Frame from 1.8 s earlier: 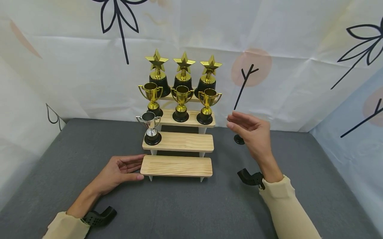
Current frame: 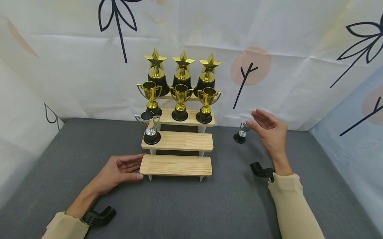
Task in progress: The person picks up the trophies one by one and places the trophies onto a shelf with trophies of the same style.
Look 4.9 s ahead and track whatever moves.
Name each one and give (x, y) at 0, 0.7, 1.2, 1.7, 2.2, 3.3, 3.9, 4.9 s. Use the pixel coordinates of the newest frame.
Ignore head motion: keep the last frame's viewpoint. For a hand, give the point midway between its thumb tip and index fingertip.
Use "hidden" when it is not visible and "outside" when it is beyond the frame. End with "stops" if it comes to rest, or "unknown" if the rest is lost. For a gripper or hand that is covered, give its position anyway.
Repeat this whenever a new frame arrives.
right hand: (252, 116) (251, 120) (247, 122) (246, 122) (246, 123) (247, 122) (247, 117) (247, 116)

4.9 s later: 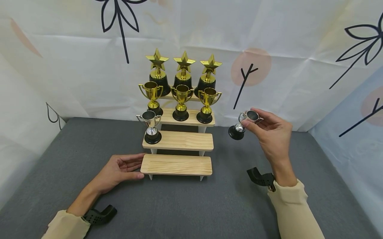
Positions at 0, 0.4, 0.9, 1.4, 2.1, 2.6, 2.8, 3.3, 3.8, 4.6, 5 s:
small silver cup trophy: (241, 126) (237, 129) (228, 134) (220, 139) (208, 144) (198, 141) (193, 140) (186, 135) (181, 133) stops
right hand: (247, 116) (242, 119) (231, 125) (222, 131) (209, 137) (197, 134) (192, 131) (184, 126) (180, 124) (176, 123) (177, 121)

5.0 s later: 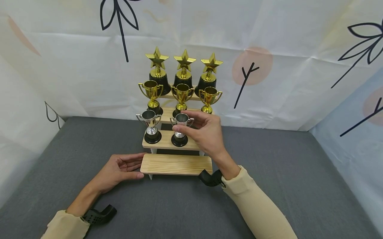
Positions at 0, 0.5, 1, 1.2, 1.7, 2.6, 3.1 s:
right hand: (177, 121) (177, 120) (180, 120) (184, 120) (196, 124) (223, 129) (236, 127)

